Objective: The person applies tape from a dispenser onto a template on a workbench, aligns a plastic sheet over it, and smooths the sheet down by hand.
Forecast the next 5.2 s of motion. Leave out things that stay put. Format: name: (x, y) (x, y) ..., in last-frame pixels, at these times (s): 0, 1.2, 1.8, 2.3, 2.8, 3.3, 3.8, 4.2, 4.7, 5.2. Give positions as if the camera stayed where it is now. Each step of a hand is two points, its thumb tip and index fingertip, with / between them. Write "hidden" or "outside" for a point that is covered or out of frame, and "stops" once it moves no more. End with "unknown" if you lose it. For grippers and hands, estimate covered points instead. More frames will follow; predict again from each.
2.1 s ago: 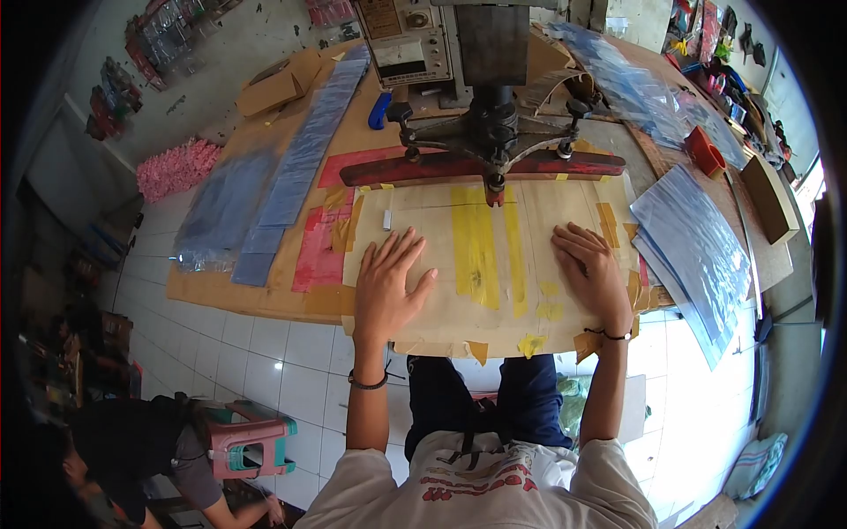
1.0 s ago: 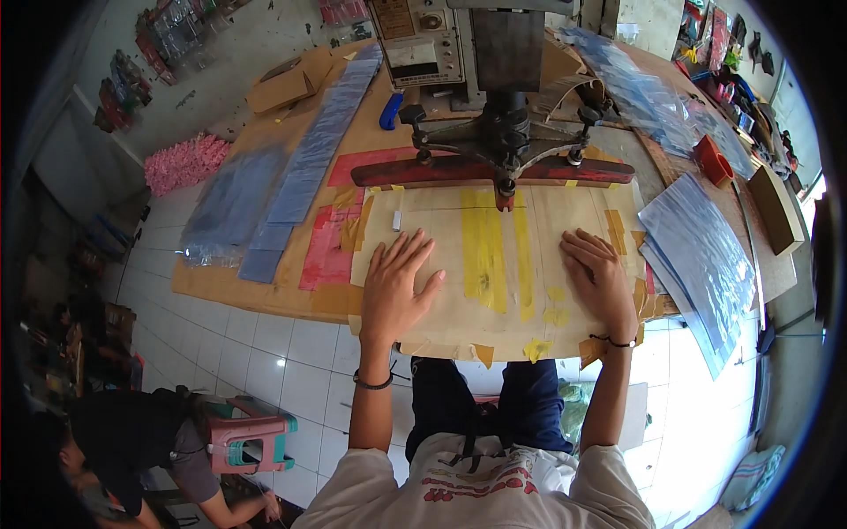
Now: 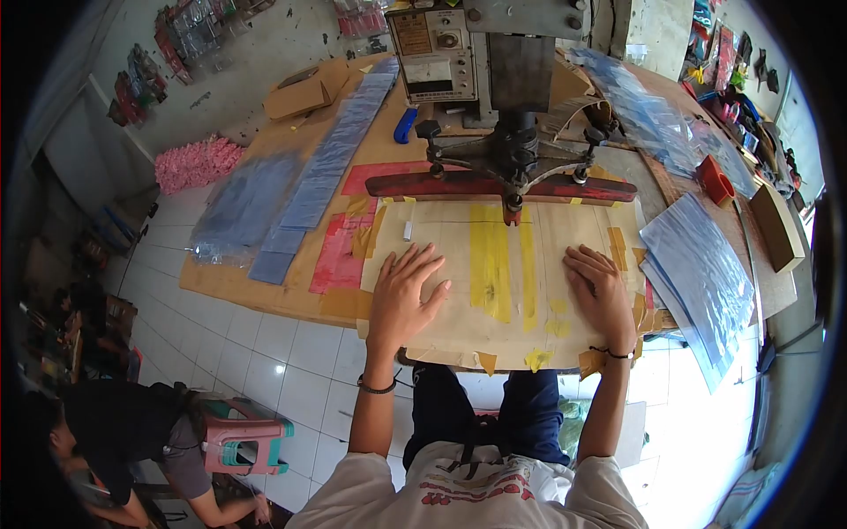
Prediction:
left hand: (444, 284)/(440, 261) (435, 276)/(439, 261) (434, 275)/(439, 261) (433, 276)/(437, 261) (435, 277)/(440, 261) (437, 280)/(439, 264) (435, 277)/(438, 263) (426, 276)/(433, 258) (381, 275)/(394, 252) (393, 268)/(402, 259)

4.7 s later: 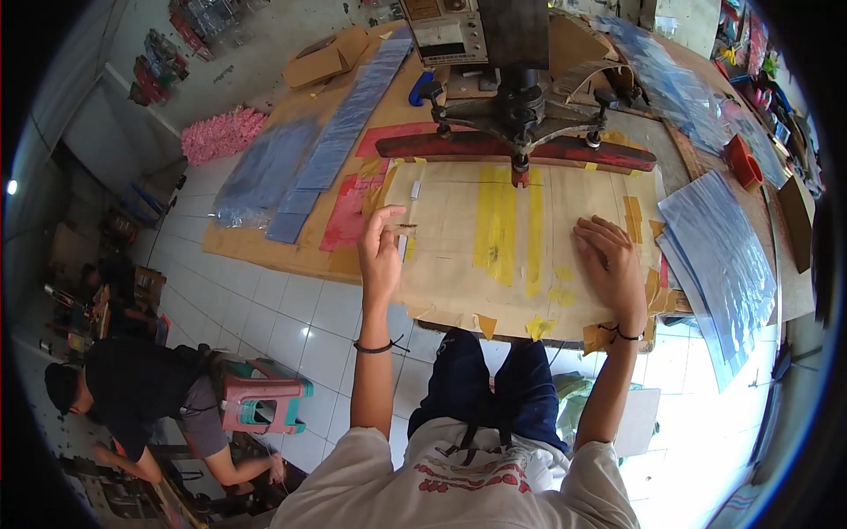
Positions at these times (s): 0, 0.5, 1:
left hand: (386, 233)/(399, 211) (397, 226)/(406, 218) (415, 226)/(420, 222)

